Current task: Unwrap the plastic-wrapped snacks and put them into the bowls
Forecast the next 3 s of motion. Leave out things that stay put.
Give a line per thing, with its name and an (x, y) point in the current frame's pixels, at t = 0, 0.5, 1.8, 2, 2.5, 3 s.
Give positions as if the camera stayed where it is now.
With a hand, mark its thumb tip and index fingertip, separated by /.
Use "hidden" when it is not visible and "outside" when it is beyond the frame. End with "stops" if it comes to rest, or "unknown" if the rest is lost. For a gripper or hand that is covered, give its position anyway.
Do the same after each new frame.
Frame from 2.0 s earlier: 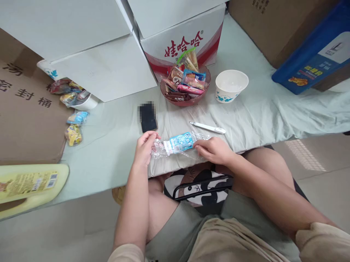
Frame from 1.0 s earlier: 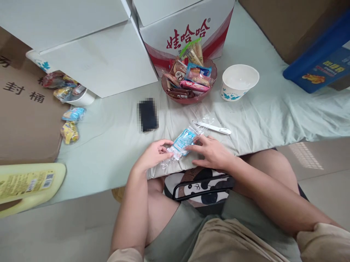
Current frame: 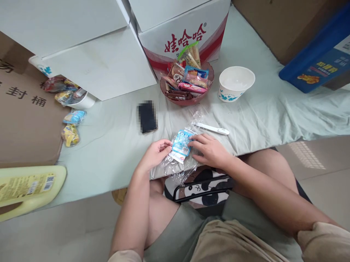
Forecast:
blue and white snack packet: (181, 146) (184, 147) (186, 148) (186, 147) (185, 147) (193, 134)
left hand: (175, 148)/(173, 146) (176, 149)/(175, 148) (180, 151)/(177, 150) (180, 151)/(177, 150) (178, 149)/(175, 148) (171, 142)/(167, 142)
right hand: (193, 154)/(187, 146) (192, 152)/(186, 141) (194, 153)/(186, 143) (194, 153)/(186, 143) (193, 153)/(186, 142) (196, 140)/(191, 136)

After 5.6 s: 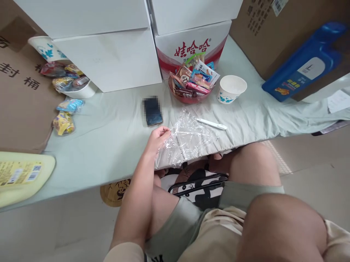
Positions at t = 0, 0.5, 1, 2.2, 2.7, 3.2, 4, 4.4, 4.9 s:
clear plastic wrap sheet: (185, 138) (184, 138) (184, 137) (180, 135) (178, 132) (177, 133) (184, 141) (189, 133) (181, 146)
left hand: (173, 132)/(170, 133) (172, 133)/(170, 134) (170, 133)/(170, 134) (155, 111)/(154, 114) (149, 118)/(146, 118) (176, 157)/(179, 153) (173, 147)/(167, 146) (163, 138)/(158, 143) (154, 148)/(154, 154)

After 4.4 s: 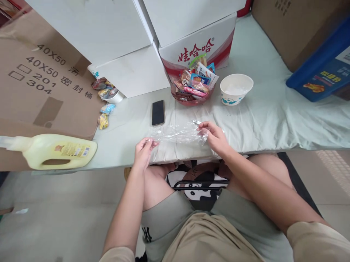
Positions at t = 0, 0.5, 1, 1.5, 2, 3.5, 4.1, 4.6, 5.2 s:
clear plastic wrap sheet: (178, 136) (175, 146) (184, 164) (188, 135) (181, 133) (182, 146) (187, 132) (182, 114) hidden
left hand: (154, 139)/(153, 142) (153, 145)/(152, 150) (162, 148)/(163, 141) (178, 136)/(181, 134) (176, 137)/(176, 136) (168, 140)/(170, 143) (188, 140)/(183, 132) (186, 108)/(179, 110) (234, 88)/(237, 86)
right hand: (201, 129)/(198, 130) (199, 138)/(198, 129) (193, 155)/(187, 137) (194, 138)/(191, 142) (195, 137)/(186, 134) (198, 136)/(196, 142) (196, 141)/(198, 140) (205, 123)/(203, 125) (209, 119)/(205, 123)

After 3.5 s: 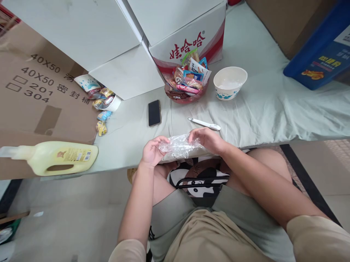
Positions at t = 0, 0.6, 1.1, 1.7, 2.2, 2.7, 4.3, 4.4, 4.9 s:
clear plastic wrap sheet: (178, 146) (183, 131) (177, 113) hidden hidden (176, 116) stops
red bowl of snacks: (186, 84) (186, 84) (186, 84) (186, 84) (188, 79) (187, 81) (252, 58) (251, 53) hidden
paper bowl with blue pattern: (229, 83) (229, 83) (229, 83) (229, 83) (228, 78) (201, 111) (176, 116) stops
left hand: (163, 140)/(165, 143) (183, 140)/(178, 131) (179, 107)/(172, 110) (229, 82)/(231, 80) (192, 95)/(192, 89) (184, 102)/(186, 100) (218, 132)/(216, 136) (214, 153)/(213, 156) (193, 163)/(197, 167)
right hand: (192, 135)/(190, 141) (190, 139)/(192, 138) (199, 121)/(197, 123) (202, 117)/(199, 120) (229, 93)/(222, 86) (207, 124)/(203, 124) (242, 85)/(263, 69) (240, 80)/(262, 65) unknown

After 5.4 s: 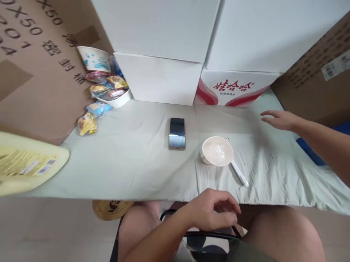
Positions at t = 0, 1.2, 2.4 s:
white square bowl: (115, 98) (116, 102) (133, 136)
pile of plastic-wrapped snacks: (107, 85) (111, 89) (129, 123)
left hand: (236, 224)/(239, 218) (195, 181)/(197, 176) (196, 180)/(199, 177)
right hand: (262, 119)/(260, 118) (126, 117)/(118, 106) (139, 145)/(143, 147)

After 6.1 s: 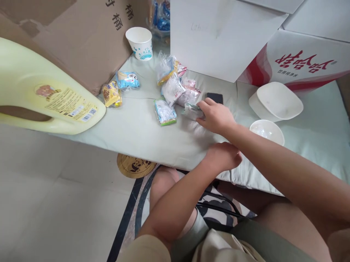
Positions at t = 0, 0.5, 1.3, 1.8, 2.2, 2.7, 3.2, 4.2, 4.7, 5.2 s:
white utility knife: hidden hidden (278, 151) (267, 173) (294, 171) (296, 167) stops
plastic-wrapped dark snack packet: (192, 111) (277, 152) (258, 161) (256, 160) (245, 150) (250, 151) (252, 155) (259, 152) (259, 153) (266, 157)
left hand: (237, 154)/(236, 156) (254, 144)/(252, 152) (262, 164)/(251, 153) (250, 168)/(251, 147) (236, 155)/(238, 138) (246, 155)/(247, 153) (244, 136)/(238, 134) (232, 134)/(229, 133) (235, 142)/(234, 144) (247, 147)/(237, 152)

